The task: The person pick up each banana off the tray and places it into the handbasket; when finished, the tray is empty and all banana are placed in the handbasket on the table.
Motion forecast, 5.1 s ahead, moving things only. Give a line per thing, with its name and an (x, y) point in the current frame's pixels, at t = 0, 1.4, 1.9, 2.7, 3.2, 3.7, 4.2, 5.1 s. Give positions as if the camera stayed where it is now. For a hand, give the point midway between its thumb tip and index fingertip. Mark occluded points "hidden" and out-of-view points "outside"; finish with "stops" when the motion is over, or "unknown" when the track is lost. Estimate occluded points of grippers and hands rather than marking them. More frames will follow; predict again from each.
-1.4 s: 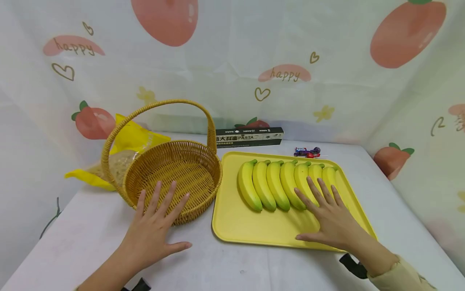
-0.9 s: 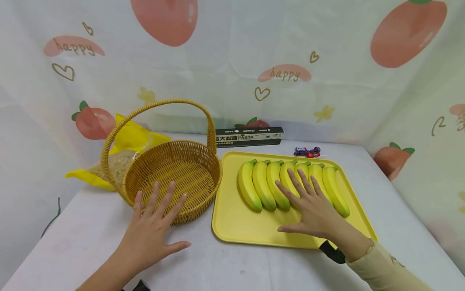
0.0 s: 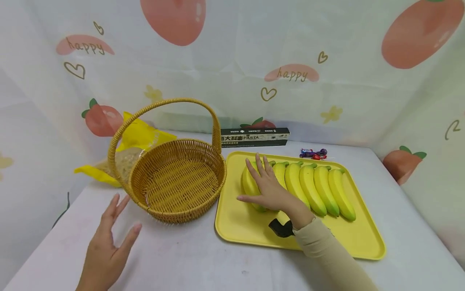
yellow banana: (248, 184) (242, 184) (240, 182) (239, 180) (244, 174) (234, 173) (192, 174) (164, 184)
left hand: (127, 209) (141, 197) (136, 202) stops
right hand: (241, 178) (240, 179) (239, 180) (237, 181) (243, 179) (234, 181) (192, 180) (157, 190)

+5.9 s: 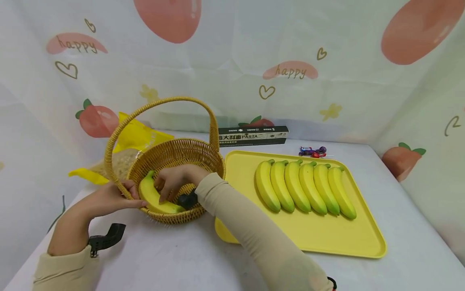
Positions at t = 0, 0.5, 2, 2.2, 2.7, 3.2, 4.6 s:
yellow banana: (265, 187) (265, 187) (265, 187) (265, 187) (259, 186) (251, 182) (218, 171)
right hand: (152, 197) (160, 181) (244, 174) (251, 175) (252, 179) (249, 184) (219, 175)

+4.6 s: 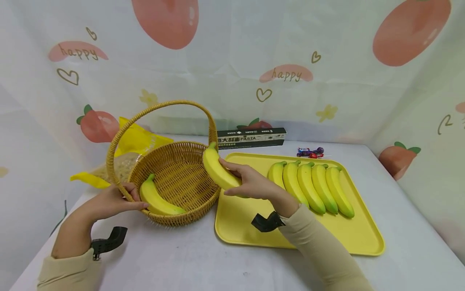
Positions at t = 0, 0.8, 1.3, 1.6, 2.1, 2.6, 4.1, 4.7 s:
yellow banana: (217, 171) (176, 170) (172, 177) (170, 189) stops
right hand: (218, 176) (170, 169) (165, 175) (168, 183) (168, 186) (167, 179) (246, 167) (270, 169)

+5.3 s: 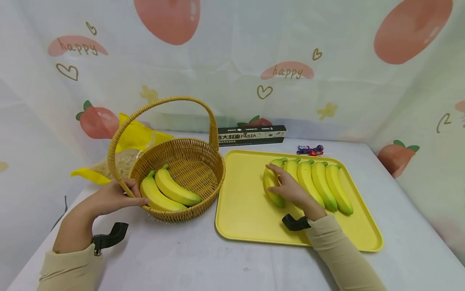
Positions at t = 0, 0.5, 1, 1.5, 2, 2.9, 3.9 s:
yellow banana: (271, 185) (266, 181) (265, 180) (263, 175) (255, 171) (233, 170) (193, 164)
right hand: (265, 178) (267, 178) (264, 180) (264, 179) (258, 178) (237, 175) (189, 165)

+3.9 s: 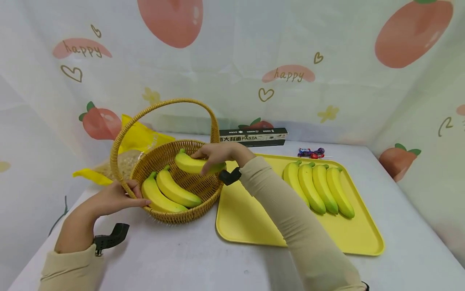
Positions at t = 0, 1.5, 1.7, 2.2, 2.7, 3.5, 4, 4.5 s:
yellow banana: (195, 165) (186, 181) stops
right hand: (190, 167) (184, 173) (185, 170) (209, 170) (231, 178) (271, 173) (284, 172) (279, 180)

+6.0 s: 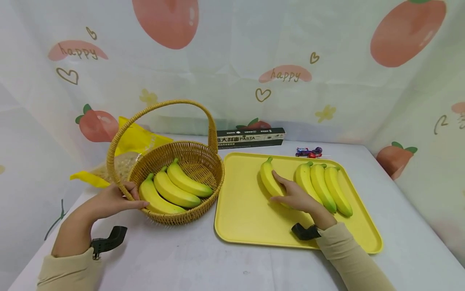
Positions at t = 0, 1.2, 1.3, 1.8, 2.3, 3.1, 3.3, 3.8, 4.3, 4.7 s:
yellow banana: (271, 182) (216, 178) (209, 178) (183, 179) (162, 187) (155, 201) stops
left hand: (137, 206) (137, 206) (137, 205) (140, 196) (139, 188) (141, 192) stops
right hand: (270, 185) (218, 184) (211, 183) (180, 180) (154, 189) (150, 195) (160, 192) (201, 194) (234, 188) (255, 190)

